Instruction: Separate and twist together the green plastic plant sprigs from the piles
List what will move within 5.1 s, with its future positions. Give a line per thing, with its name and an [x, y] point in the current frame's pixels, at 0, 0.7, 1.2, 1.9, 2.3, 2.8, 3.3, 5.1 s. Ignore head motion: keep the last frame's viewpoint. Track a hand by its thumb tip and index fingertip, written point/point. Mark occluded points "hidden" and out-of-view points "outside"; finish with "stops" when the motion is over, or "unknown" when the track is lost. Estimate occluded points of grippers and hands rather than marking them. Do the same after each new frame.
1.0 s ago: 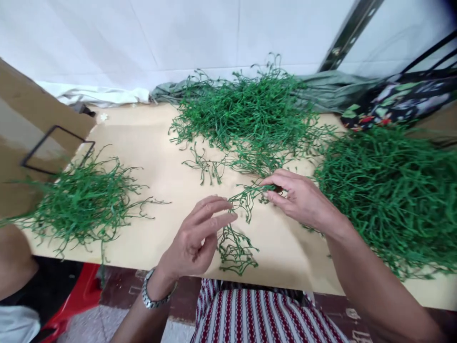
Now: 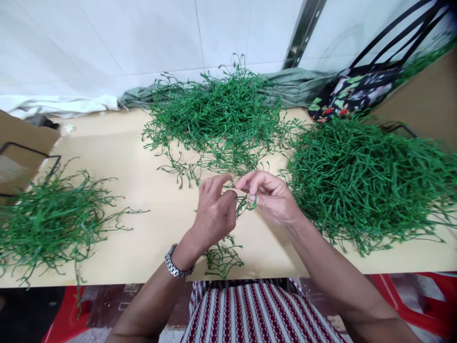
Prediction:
bunch of green plastic sprigs: [228, 238] [215, 240] [220, 240] [217, 243] [216, 245] [212, 251] [213, 249] [214, 239]
left hand: [234, 199]/[240, 199] [214, 201]/[228, 196] [221, 204]/[234, 202] [223, 208]/[234, 211] [223, 212]/[233, 218] [232, 220]/[228, 229] [227, 211]/[227, 220] [231, 202]/[234, 204]
right hand: [249, 198]/[253, 195] [255, 201]/[252, 204] [233, 203]/[228, 200] [239, 205]/[234, 206] [240, 205]/[235, 209] [235, 212]/[231, 208] [226, 215]/[222, 204] [330, 167]/[318, 151]

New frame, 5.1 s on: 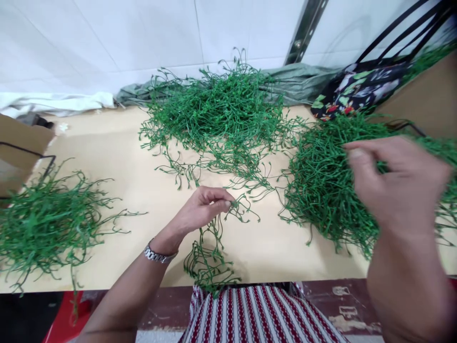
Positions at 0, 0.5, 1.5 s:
left hand: [232, 206]/[235, 207] [239, 199]/[244, 210] [236, 207]/[241, 217]
right hand: [337, 169]/[325, 151] [253, 198]/[252, 201] [252, 196]/[249, 203]

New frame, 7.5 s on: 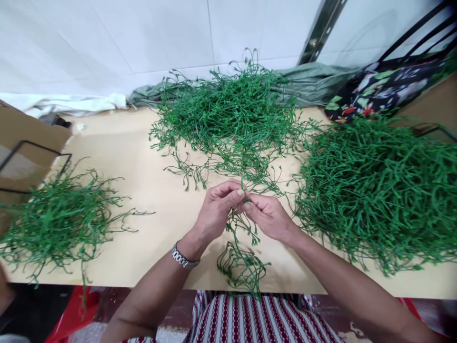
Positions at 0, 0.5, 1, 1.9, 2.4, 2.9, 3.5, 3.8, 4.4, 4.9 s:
bunch of green plastic sprigs: [241, 248] [231, 246] [231, 240] [232, 239] [233, 247] [231, 250] [235, 249] [233, 249] [234, 247] [236, 251]
left hand: [245, 193]/[244, 198] [232, 183]/[227, 192] [235, 181]/[235, 186] [229, 207]/[228, 209] [233, 209]/[227, 208] [234, 208]/[230, 210] [234, 208]/[228, 205] [232, 208]/[226, 207] [237, 206]/[231, 208] [240, 208]/[235, 207]
right hand: [242, 204]/[240, 215] [258, 202]/[255, 210] [261, 194]/[256, 182] [238, 206]/[239, 209] [242, 206]/[236, 202] [240, 210]/[238, 208] [239, 207]/[236, 207] [240, 208]/[237, 208] [241, 210]/[239, 205] [243, 208]/[241, 211]

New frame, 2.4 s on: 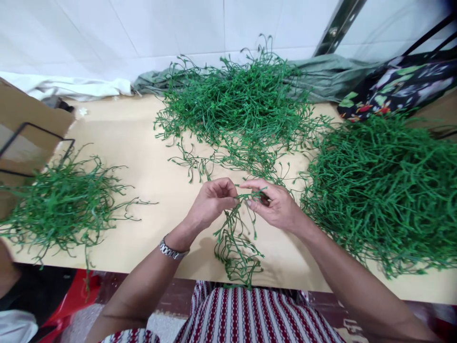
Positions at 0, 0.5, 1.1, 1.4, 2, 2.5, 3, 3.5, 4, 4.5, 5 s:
bunch of green plastic sprigs: [239, 240] [237, 243] [241, 242] [239, 242] [240, 240] [241, 244] [239, 238] [239, 239] [243, 241] [250, 248] [240, 255]
left hand: [239, 203]/[234, 200] [241, 201]/[237, 203] [242, 201]/[235, 198] [239, 201]/[233, 200] [244, 199]/[239, 201] [247, 201]/[242, 200] [244, 198]/[238, 198] [248, 202]/[247, 202] [247, 199]/[242, 203] [271, 218]/[261, 224] [261, 228]/[251, 229]
right hand: [249, 200]/[242, 195] [247, 204]/[245, 202] [246, 201]/[243, 200] [247, 202]/[244, 201] [248, 203]/[245, 199] [250, 202]/[247, 205] [246, 207]/[247, 202] [248, 204]/[249, 199] [247, 203]/[246, 201] [271, 220]/[273, 226] [267, 232]/[281, 237]

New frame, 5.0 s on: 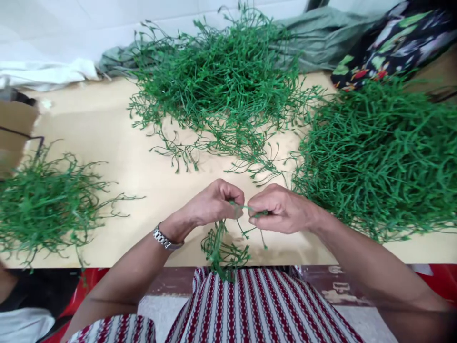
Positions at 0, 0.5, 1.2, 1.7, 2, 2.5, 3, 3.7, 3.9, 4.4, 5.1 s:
bunch of green plastic sprigs: [226, 244] [228, 236] [265, 219] [239, 215] [225, 214] [231, 227] [225, 232] [218, 243] [213, 242] [216, 237] [217, 239]
left hand: [247, 215]/[236, 217] [240, 182]/[233, 185] [262, 211]/[252, 219] unknown
right hand: [254, 218]/[268, 222] [236, 183]/[236, 184] [289, 211]/[277, 214] [450, 101]/[443, 90] outside [228, 190]/[233, 192] [238, 197]/[239, 199] [257, 209]/[249, 215] [268, 195]/[268, 205] [231, 199]/[232, 193] [237, 204]/[239, 205]

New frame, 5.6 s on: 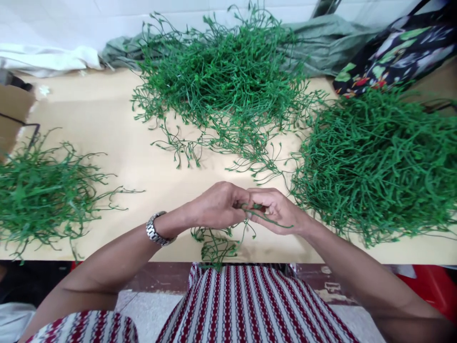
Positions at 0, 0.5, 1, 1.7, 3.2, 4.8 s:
bunch of green plastic sprigs: [220, 236] [213, 229] [220, 228] [217, 237] [222, 234] [230, 213]
left hand: [237, 216]/[239, 220] [232, 200]/[230, 202] [244, 193]/[240, 197] [244, 209]/[240, 213] [238, 199]/[242, 204] [236, 167]/[237, 157]
right hand: [248, 216]/[254, 220] [306, 184]/[315, 191] [245, 203]/[240, 201] [246, 206]/[249, 210] [244, 197]/[245, 196] [306, 171]/[295, 167]

